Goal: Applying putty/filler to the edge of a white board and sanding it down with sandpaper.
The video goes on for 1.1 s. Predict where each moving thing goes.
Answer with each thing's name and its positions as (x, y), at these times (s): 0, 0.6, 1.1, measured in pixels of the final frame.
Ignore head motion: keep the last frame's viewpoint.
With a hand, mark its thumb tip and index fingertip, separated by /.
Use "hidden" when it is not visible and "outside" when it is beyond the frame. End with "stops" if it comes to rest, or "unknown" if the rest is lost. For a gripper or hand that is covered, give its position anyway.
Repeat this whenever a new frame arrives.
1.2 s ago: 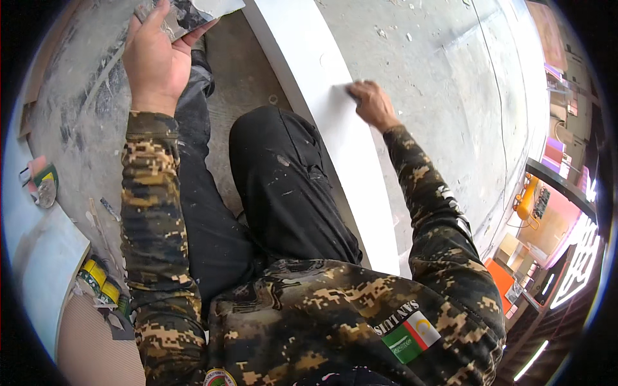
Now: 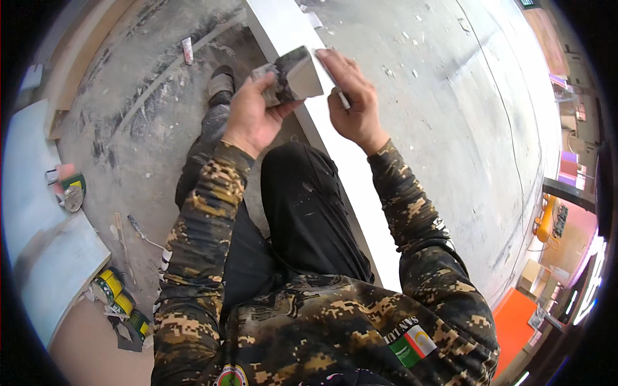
wide metal scraper with putty: (291, 76) (280, 59) (208, 60)
small flat putty scraper: (331, 80) (301, 56) (317, 60)
left hand: (268, 73)/(278, 68) (270, 60)/(267, 50) (191, 67)/(179, 63)
right hand: (338, 93)/(322, 57) (327, 79)/(303, 61) (324, 75)/(312, 64)

